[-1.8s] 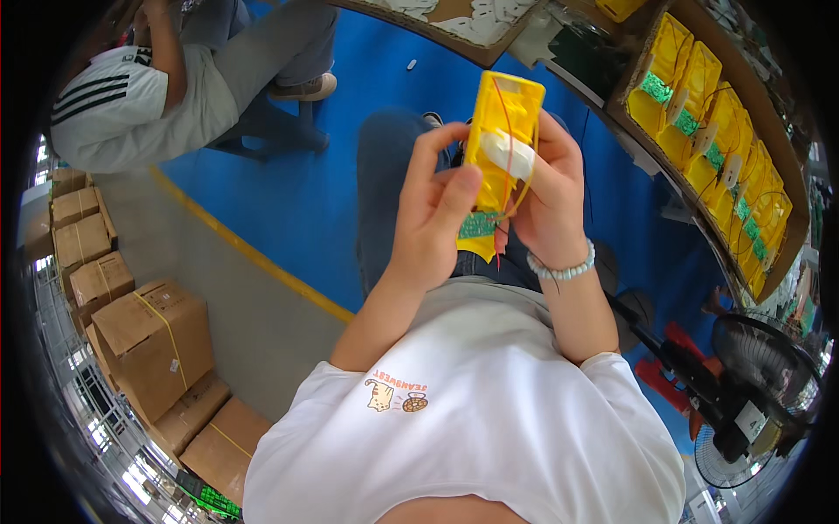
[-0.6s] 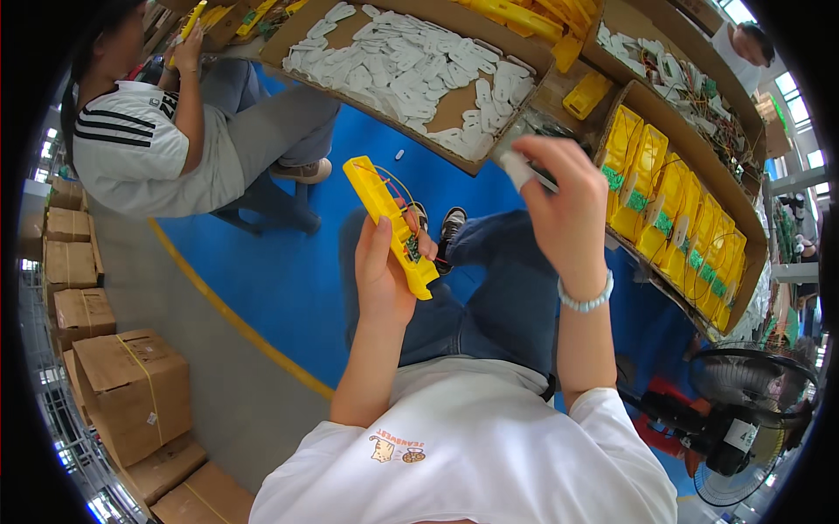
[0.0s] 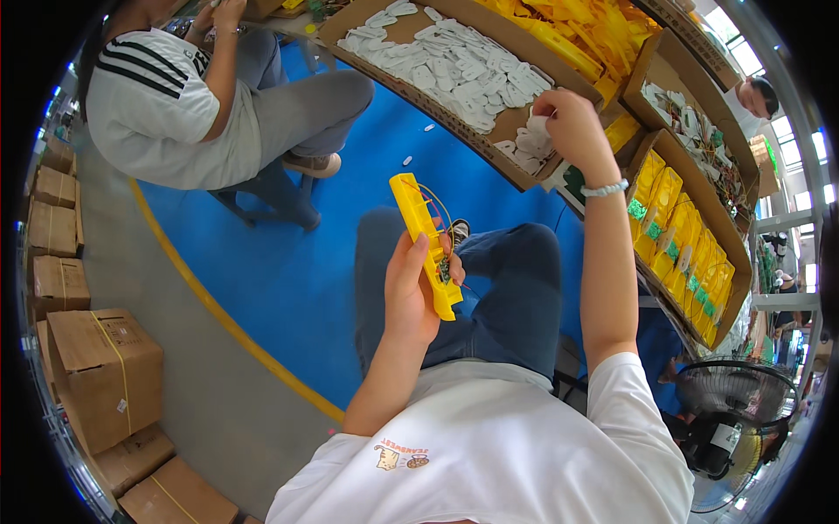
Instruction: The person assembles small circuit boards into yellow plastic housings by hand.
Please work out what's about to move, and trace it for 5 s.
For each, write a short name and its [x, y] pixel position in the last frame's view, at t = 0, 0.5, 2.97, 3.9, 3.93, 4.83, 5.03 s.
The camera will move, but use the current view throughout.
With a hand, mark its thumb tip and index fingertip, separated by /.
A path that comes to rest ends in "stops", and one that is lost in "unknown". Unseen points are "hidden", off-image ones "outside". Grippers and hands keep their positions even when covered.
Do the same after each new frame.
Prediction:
yellow plastic housing with circuit board: [426, 245] [434, 207] [515, 227] [537, 241] [538, 240] [516, 205] [511, 205]
white oval plastic switch cover: [537, 123] [537, 165] [508, 246] [521, 259] [522, 258] [522, 245] [521, 250]
left hand: [415, 234]/[437, 224] [426, 202]/[447, 176] [499, 213]/[527, 215] [510, 222]/[548, 230] [511, 222]/[549, 230] [493, 213]/[536, 197] [494, 219]/[533, 196]
right hand: [547, 123]/[541, 115] [563, 180]/[560, 161] [551, 264]/[552, 243] [545, 288]/[549, 265] [544, 287]/[549, 264] [532, 276]/[563, 242] [528, 274]/[559, 237]

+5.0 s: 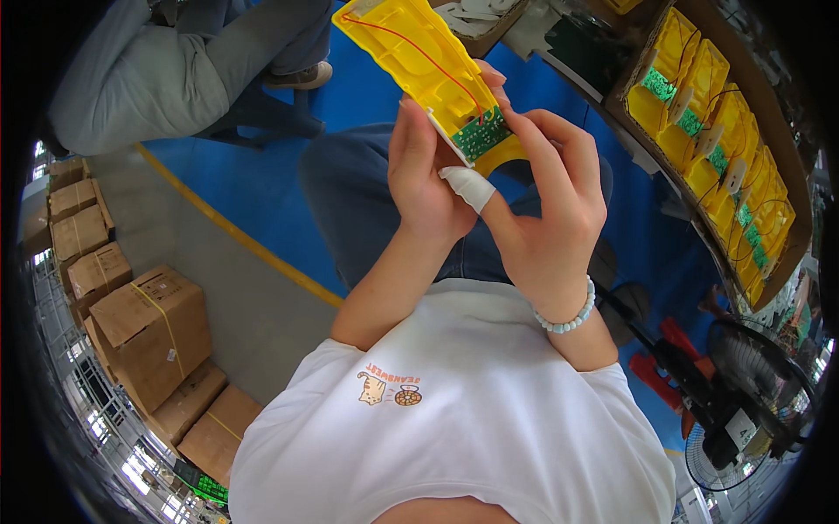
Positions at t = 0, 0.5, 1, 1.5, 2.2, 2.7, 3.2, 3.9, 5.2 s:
yellow plastic housing with circuit board: [430, 79] [411, 93] [411, 91] [565, 78] [782, 245] [775, 262] stops
white oval plastic switch cover: [447, 139] [448, 160] [450, 163] [570, 155] hidden hidden hidden hidden hidden
left hand: [390, 103]/[458, 60] [382, 136]/[433, 57] [392, 146]/[453, 82] [471, 117]/[481, 75] [417, 125]/[422, 115] [361, 137]/[367, 125] [369, 142]/[372, 131] [341, 146]/[344, 134] [491, 75]/[481, 36]
right hand: [472, 172]/[513, 116] [471, 177]/[499, 119] [475, 177]/[503, 125] [565, 178]/[616, 136] [767, 262]/[785, 276] [801, 218]/[810, 220] unknown

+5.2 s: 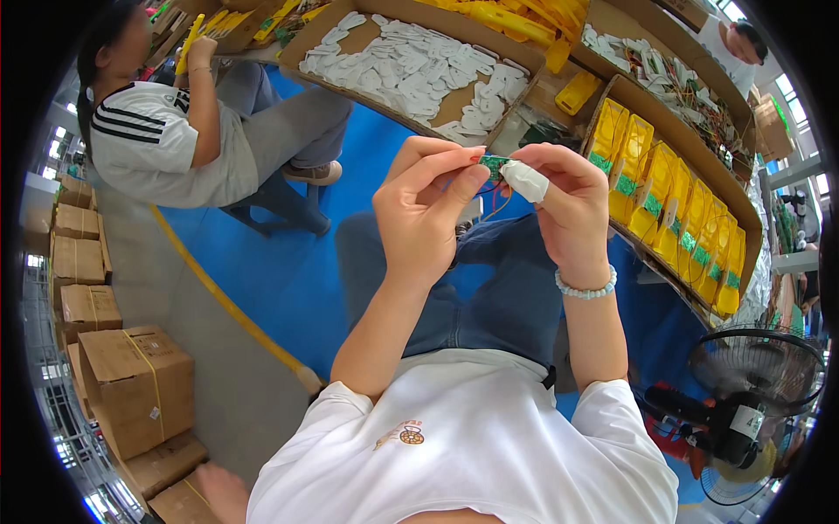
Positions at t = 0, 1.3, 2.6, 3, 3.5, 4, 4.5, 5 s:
green circuit board with wires: [494, 168] [592, 199] [491, 156] [475, 162] [470, 171] [487, 186] [502, 203] [481, 192]
yellow plastic housing: hidden [513, 35] [495, 101] [485, 113] [481, 121] [496, 132] [513, 143] [483, 138]
left hand: [486, 174]/[481, 152] [493, 30]/[515, 26] [456, 123]/[479, 100] [440, 140]/[453, 110] [447, 164]/[443, 121] [462, 185]/[457, 142] [474, 201]/[470, 155] [443, 187]/[448, 147]
right hand: [517, 179]/[513, 157] [608, 217]/[610, 199] [521, 158]/[520, 150] [504, 162]/[503, 154] [502, 164]/[504, 142] [498, 191]/[494, 143] [506, 203]/[513, 169] [506, 196]/[493, 158]

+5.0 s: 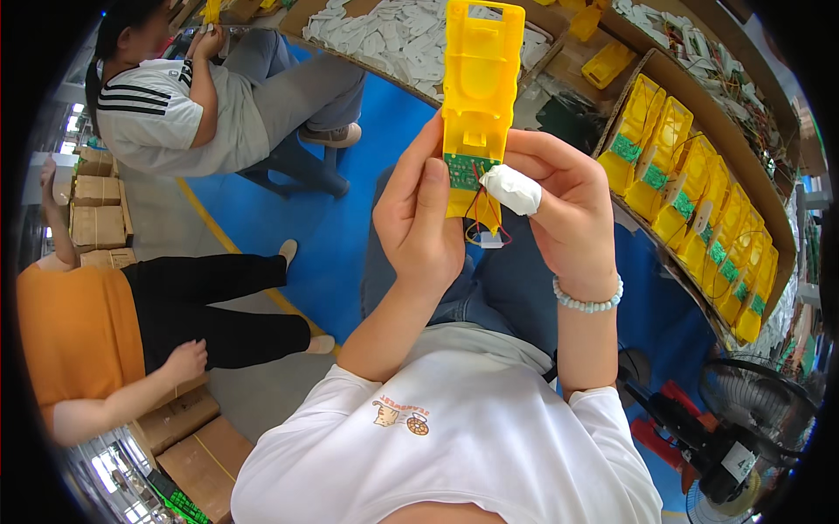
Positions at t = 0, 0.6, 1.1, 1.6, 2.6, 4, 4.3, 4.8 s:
green circuit board with wires: [471, 172] [434, 202] [347, 164] [364, 179] [439, 278] [359, 216] [349, 208] [346, 201]
yellow plastic housing: [478, 107] [425, 150] [324, 132] [337, 142] [464, 222] [354, 181] [344, 177] [336, 162]
white oval plastic switch cover: hidden hidden hidden hidden hidden hidden [522, 55] [382, 111]
left hand: [425, 164]/[437, 117] [387, 162]/[445, 128] [293, 149]/[331, 108] [318, 157]/[347, 125] [409, 219]/[475, 215] [332, 188]/[362, 175] [322, 182]/[354, 165] [307, 171]/[344, 144]
right hand: [498, 178]/[489, 132] [457, 199]/[449, 180] [443, 201]/[454, 173] [462, 156]/[465, 130] [483, 162]/[479, 130] [529, 47]/[513, 34] [528, 54]/[516, 46] [404, 125]/[372, 99]

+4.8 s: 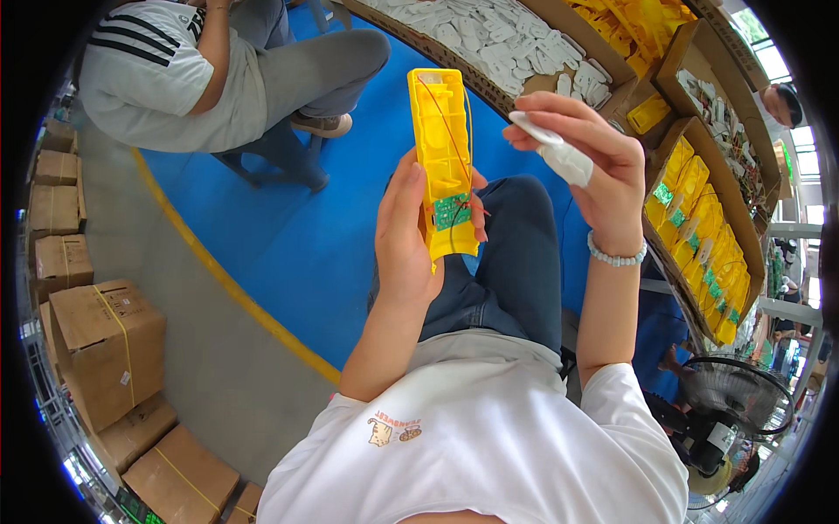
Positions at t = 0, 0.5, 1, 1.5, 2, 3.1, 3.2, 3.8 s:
green circuit board with wires: [451, 211] [542, 210] [576, 230] [577, 229] hidden hidden hidden [533, 201]
yellow plastic housing: [443, 164] [537, 169] [576, 195] [580, 198] [579, 188] [570, 192] [569, 192] [534, 173]
white oval plastic switch cover: [535, 128] [612, 204] [615, 246] [601, 238] [574, 228] [571, 226] [570, 226] [514, 188]
left hand: [406, 166]/[450, 144] [536, 169]/[533, 135] [581, 182]/[568, 145] [579, 180]/[573, 147] [579, 195]/[565, 158] [558, 192]/[556, 166] [558, 192]/[554, 166] [498, 157]/[553, 150]
right hand: [551, 150]/[533, 114] [631, 222]/[624, 193] [638, 253]/[644, 218] [622, 243]/[628, 214] [598, 227]/[594, 202] [585, 219]/[580, 210] [584, 218]/[579, 209] [607, 236]/[621, 214]

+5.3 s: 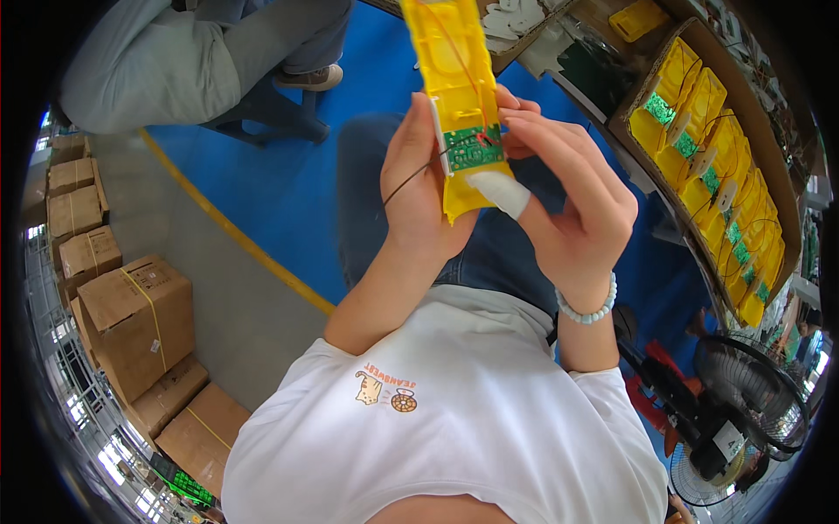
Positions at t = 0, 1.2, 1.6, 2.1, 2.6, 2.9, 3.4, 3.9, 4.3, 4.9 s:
green circuit board with wires: [473, 147] [456, 147] [462, 159] [475, 146] [740, 223] [760, 295] [768, 291] stops
yellow plastic housing: [459, 102] [387, 121] [393, 124] [410, 111] hidden hidden hidden hidden hidden hidden
white oval plastic switch cover: [439, 136] [436, 170] [437, 182] [442, 170] [718, 198] hidden hidden hidden hidden hidden
left hand: [411, 97]/[485, 74] [368, 122]/[418, 76] [386, 126]/[418, 79] [422, 117]/[434, 84] [457, 183]/[461, 160] [407, 192]/[410, 180] [402, 186]/[406, 176] [429, 178]/[436, 169] [417, 172]/[423, 164] [405, 172]/[409, 166]
right hand: [496, 179]/[515, 134] [462, 171]/[474, 113] [473, 180]/[481, 129] [468, 179]/[483, 130] [708, 220]/[743, 222] [747, 289]/[774, 301] [744, 257]/[761, 260] [730, 278]/[759, 280] [801, 175]/[803, 173] unknown

